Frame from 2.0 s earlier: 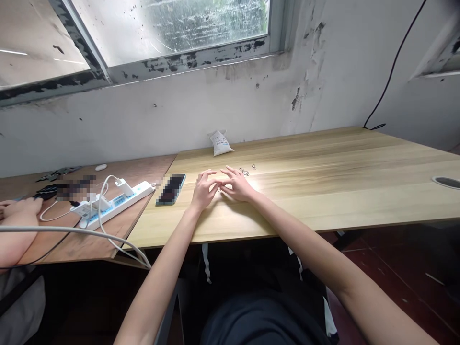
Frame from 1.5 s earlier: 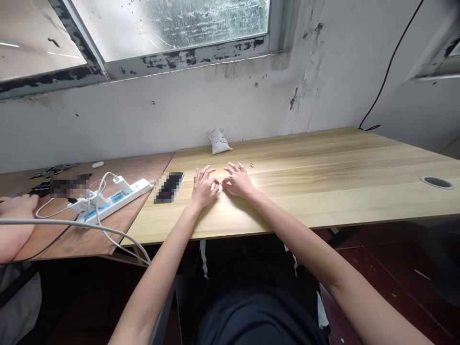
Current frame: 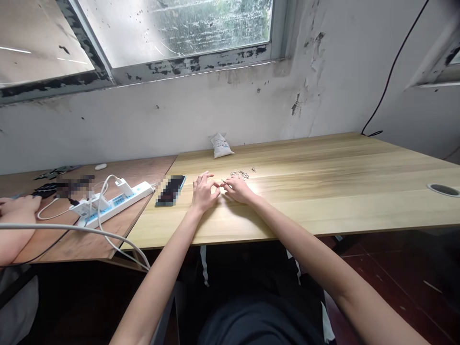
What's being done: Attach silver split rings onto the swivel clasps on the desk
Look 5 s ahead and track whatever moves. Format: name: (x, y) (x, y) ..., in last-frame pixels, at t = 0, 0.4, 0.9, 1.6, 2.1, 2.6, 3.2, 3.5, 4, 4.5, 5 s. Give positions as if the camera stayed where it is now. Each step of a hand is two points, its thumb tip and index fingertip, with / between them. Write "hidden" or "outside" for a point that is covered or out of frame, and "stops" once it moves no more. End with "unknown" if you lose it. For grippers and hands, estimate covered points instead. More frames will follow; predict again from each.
right hand: (220, 189)/(220, 184) (220, 192)/(219, 186) (223, 187)/(223, 187) (221, 189)/(220, 190) (220, 193)/(221, 181) (216, 190)/(219, 186) (220, 187)/(217, 188) (220, 188)/(216, 189) (220, 191)/(219, 192) (222, 193)/(219, 194) (221, 190)/(223, 193)

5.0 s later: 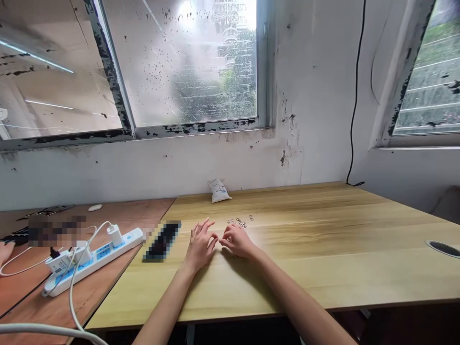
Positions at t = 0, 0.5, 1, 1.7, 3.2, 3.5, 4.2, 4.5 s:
silver swivel clasp: (218, 240) (218, 237) (218, 238) (240, 250) (240, 250) (239, 243) (235, 228) (235, 228)
left hand: (216, 237)/(218, 240) (217, 237)/(218, 237) (216, 240)/(220, 243) (171, 238)/(165, 236) (214, 240)/(212, 242) (220, 237)/(220, 239) (231, 227)/(234, 228) (231, 227)/(234, 227)
right hand: (219, 241)/(221, 245) (219, 237)/(218, 240) (221, 238)/(221, 245) (240, 232)/(241, 232) (250, 246)/(241, 248) (245, 248)/(240, 251) (238, 225)/(234, 225) (244, 225)/(236, 225)

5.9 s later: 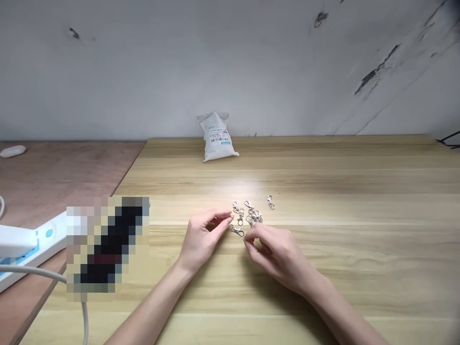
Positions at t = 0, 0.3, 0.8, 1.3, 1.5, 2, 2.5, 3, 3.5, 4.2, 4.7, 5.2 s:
silver split ring: (244, 239) (246, 228) (248, 225) (247, 223) (243, 236) (240, 229) (241, 233) (240, 231) (243, 231) (244, 234) (241, 230) (241, 235)
left hand: (230, 218)/(232, 215) (232, 223)/(236, 221) (231, 224)/(234, 226) (236, 230)/(239, 233) (238, 232)/(241, 235) (239, 231)/(240, 226) (234, 232)/(238, 234) (234, 231)/(237, 234) (236, 233)/(238, 236) (236, 233)/(240, 236) (239, 231)/(242, 234) (236, 229)/(237, 236)
right hand: (254, 241)/(249, 246) (253, 234)/(247, 233) (256, 229)/(250, 227) (253, 227)/(248, 220) (246, 235)/(241, 225) (249, 233)/(236, 229) (249, 233)/(241, 233) (248, 235)/(242, 235) (250, 234)/(244, 236) (252, 234)/(245, 235) (247, 233)/(245, 236) (247, 236)/(245, 244)

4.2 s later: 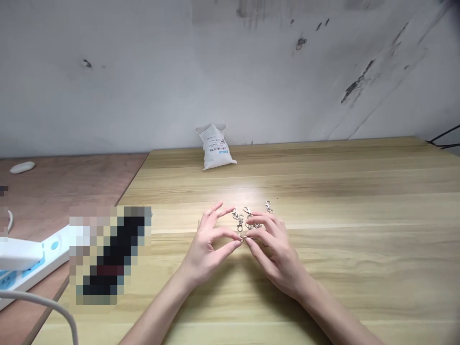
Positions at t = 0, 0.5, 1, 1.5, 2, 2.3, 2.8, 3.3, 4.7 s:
right hand: (252, 238)/(245, 239) (247, 237)/(244, 240) (247, 241)/(245, 248) (249, 238)/(245, 245) (249, 240)/(245, 247) (248, 240)/(245, 248) (247, 242)/(245, 250) (246, 244)/(246, 253) (246, 248)/(248, 256)

